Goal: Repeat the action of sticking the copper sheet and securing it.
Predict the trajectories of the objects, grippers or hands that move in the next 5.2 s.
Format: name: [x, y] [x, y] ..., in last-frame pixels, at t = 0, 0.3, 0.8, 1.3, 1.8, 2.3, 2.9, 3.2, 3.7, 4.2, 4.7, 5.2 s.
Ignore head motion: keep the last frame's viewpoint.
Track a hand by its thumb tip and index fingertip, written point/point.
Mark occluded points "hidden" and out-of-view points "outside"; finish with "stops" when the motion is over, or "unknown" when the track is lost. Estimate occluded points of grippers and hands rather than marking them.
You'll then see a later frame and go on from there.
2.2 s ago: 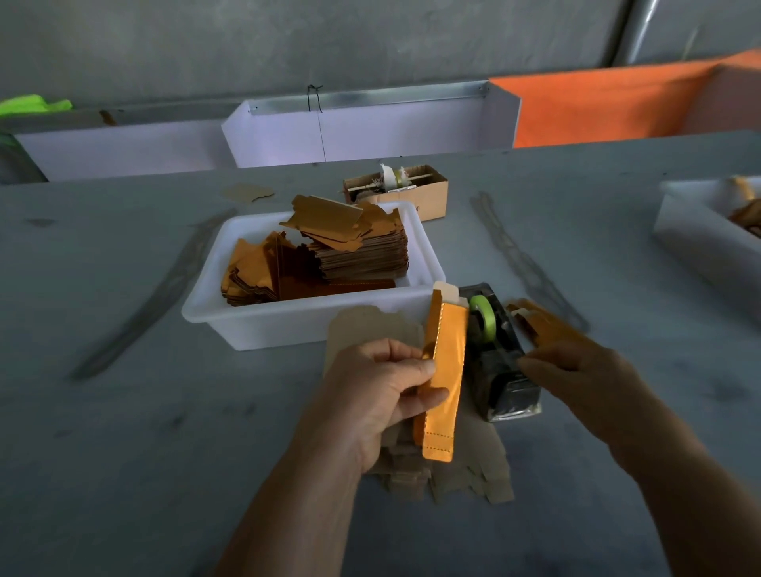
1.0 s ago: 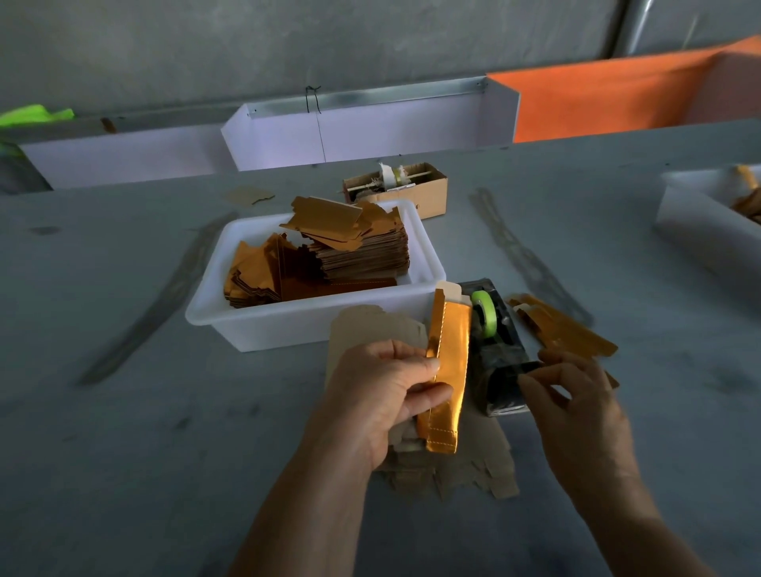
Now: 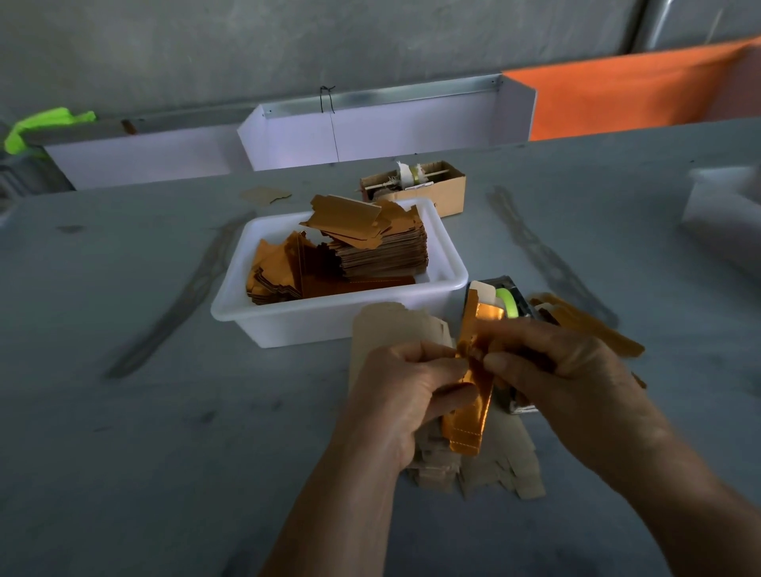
copper foil carton sheet: [474, 371] [476, 373] [475, 372] [473, 375] [502, 355] [586, 336] [599, 343] [611, 349] stops
copper foil carton sheet: [392, 326] [392, 326] [392, 326] [392, 326] [392, 326] [396, 376] [412, 333] [451, 357] [459, 373] [452, 375] [477, 399] [497, 368]
left hand: [469, 366]/[468, 359] [470, 370]/[472, 362] [472, 364]/[474, 363] [463, 358]/[472, 367] [459, 345]/[464, 333] [386, 365]/[360, 361] [409, 335]/[405, 337] [445, 356]/[450, 332] [471, 348]/[458, 339] [476, 339]/[483, 359] [482, 371]/[468, 362] [497, 406]/[479, 352]
right hand: [481, 361]/[462, 336] [473, 352]/[497, 305] [466, 353]/[483, 294] [465, 349]/[492, 311] [498, 334]/[499, 302] [591, 327]/[596, 326] [539, 331]/[512, 313] [487, 371]/[477, 337] [478, 374]/[492, 361] [456, 385]/[454, 355] [485, 375]/[469, 361] [479, 357]/[478, 353]

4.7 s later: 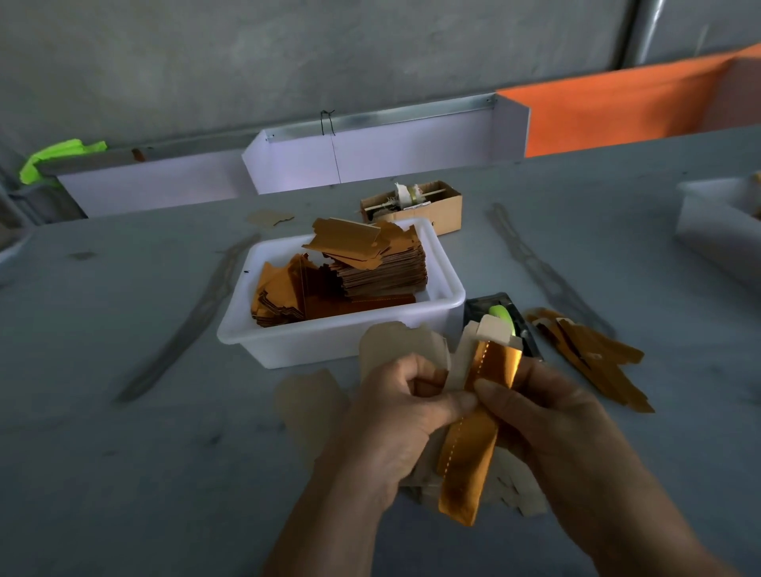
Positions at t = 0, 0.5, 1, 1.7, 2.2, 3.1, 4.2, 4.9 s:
copper foil carton sheet: [476, 416] [495, 384] [493, 402] [468, 396] [472, 402] [470, 408] [467, 415] [466, 417]
left hand: [479, 389]/[465, 379] [495, 423]/[476, 370] [487, 390]/[483, 335] [468, 393]/[461, 389] [473, 397]/[465, 389] [463, 390]/[463, 389] [464, 397]/[468, 392] [473, 393]/[474, 396]
right hand: [480, 393]/[466, 379] [476, 375]/[474, 371] [480, 381]/[467, 377] [563, 354]/[562, 361] [526, 368]/[528, 374] [543, 390]/[543, 403] [487, 401]/[466, 397] [467, 389]/[480, 346]

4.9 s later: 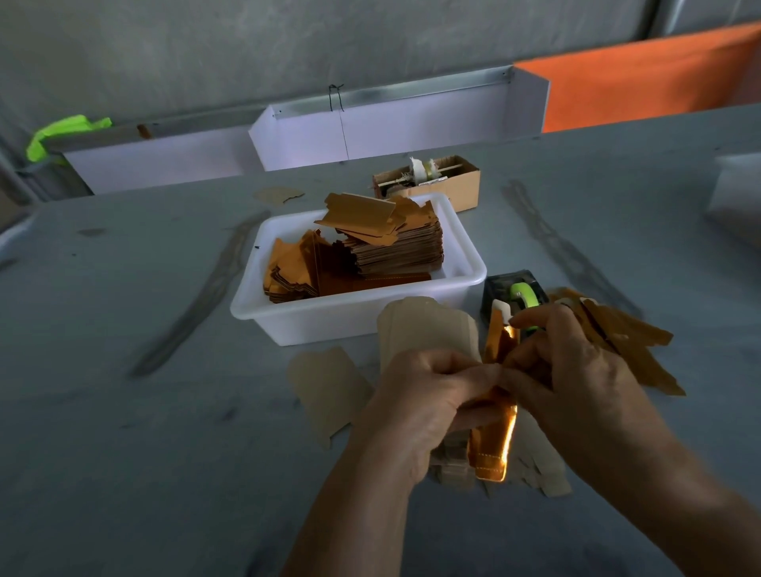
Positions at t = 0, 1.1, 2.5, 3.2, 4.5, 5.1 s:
copper foil carton sheet: [496, 395] [635, 326] [642, 363] stops
copper foil carton sheet: hidden [444, 365] [450, 347] [452, 365] [498, 352] [506, 404]
left hand: [499, 371]/[498, 375] [429, 322]/[420, 321] [473, 350]/[446, 330] [459, 344]/[474, 336] [485, 433]/[479, 398] unknown
right hand: [492, 367]/[508, 322] [638, 288]/[635, 270] [487, 359]/[480, 367] [465, 373]/[448, 329] [487, 343]/[476, 346] [477, 328]/[475, 362]

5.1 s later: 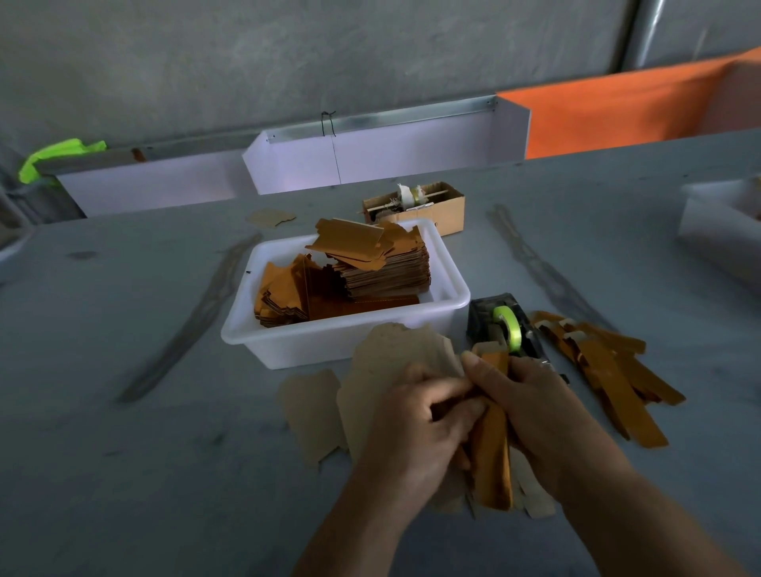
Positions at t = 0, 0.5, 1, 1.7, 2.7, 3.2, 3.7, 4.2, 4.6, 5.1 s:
copper foil carton sheet: [489, 426] [492, 394] [482, 403] [486, 400] [485, 387] [484, 387] [502, 364] [548, 368] [552, 371] [536, 365]
right hand: [460, 352]/[460, 384] [484, 335]/[478, 354] [521, 320]/[505, 341] [528, 369]/[531, 380] [555, 387]/[551, 397] [566, 389]/[562, 404] [546, 391]/[546, 401] [549, 395]/[548, 399] [552, 393]/[555, 404] [542, 370]/[549, 387]

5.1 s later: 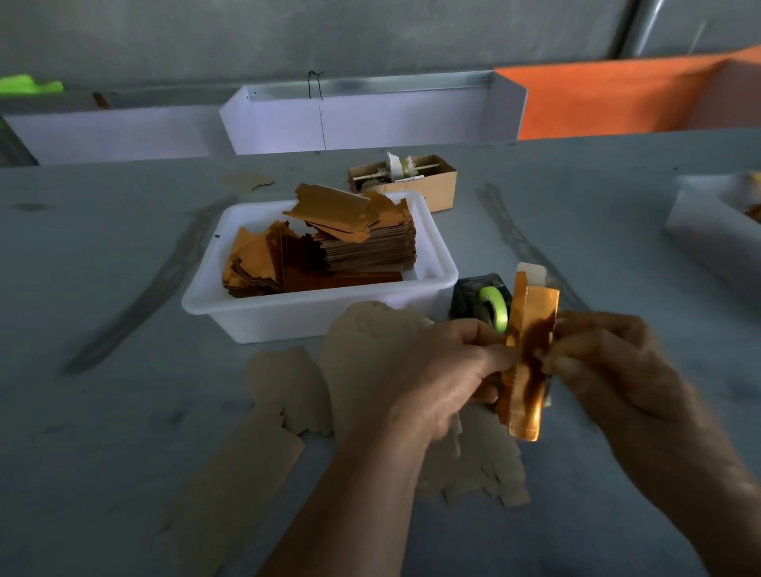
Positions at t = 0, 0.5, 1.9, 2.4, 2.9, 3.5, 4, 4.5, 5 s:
copper foil carton sheet: [528, 353] [528, 368] [527, 343] [612, 307] [585, 349] [591, 358] [597, 366] stops
copper foil carton sheet: [232, 488] [232, 488] [232, 488] [232, 488] [243, 504] [232, 402] [368, 354] [439, 353] [425, 373]
left hand: [524, 352]/[518, 352] [531, 360]/[531, 356] [511, 343]/[518, 346] [501, 329]/[510, 307] [277, 454]/[228, 423] [270, 364]/[254, 355] [374, 311]/[377, 302] [449, 345]/[436, 324] [432, 345]/[420, 338]
right hand: [536, 359]/[541, 377] [528, 365]/[531, 376] [510, 342]/[529, 357] [611, 304]/[600, 314] [608, 354]/[614, 344] [520, 324]/[509, 305] [395, 365]/[404, 330] [457, 355]/[455, 360] [450, 368]/[448, 369]

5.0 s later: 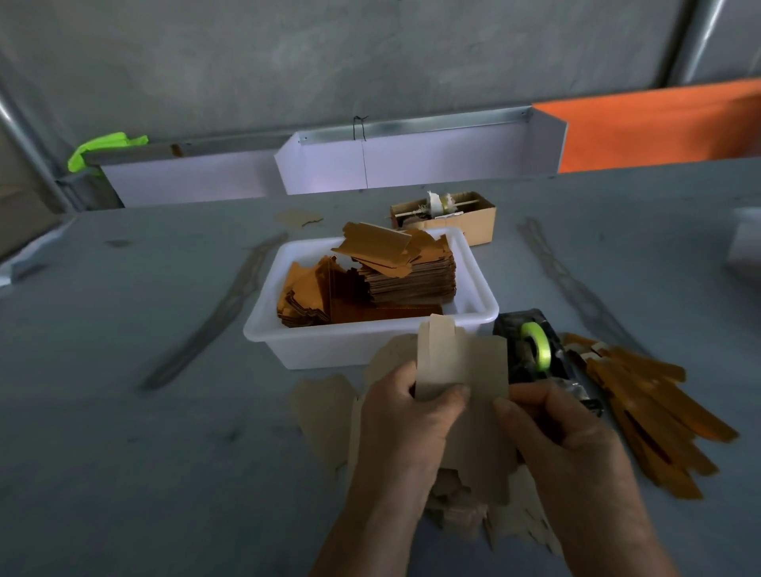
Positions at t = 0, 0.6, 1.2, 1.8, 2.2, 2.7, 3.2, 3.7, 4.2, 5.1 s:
copper foil carton sheet: [466, 407] [453, 398] [484, 433] [500, 435] [514, 402] [530, 415] [530, 438] [530, 444] [533, 443] [538, 446]
left hand: [472, 379]/[460, 373] [472, 378]/[482, 382] [483, 401]/[500, 393] [476, 384]/[470, 347] [512, 411]/[494, 317] [511, 403]/[506, 374] [518, 413]/[523, 408] [510, 421]/[509, 419] [514, 425]/[509, 421] [517, 435]/[509, 424]
right hand: [490, 403]/[489, 404] [470, 414]/[460, 357] [494, 396]/[473, 390] [495, 388]/[480, 386] [488, 387]/[478, 385] [525, 376]/[502, 381] [523, 364]/[509, 390] [575, 395]/[576, 410] [565, 396]/[569, 400] [573, 389]/[574, 383]

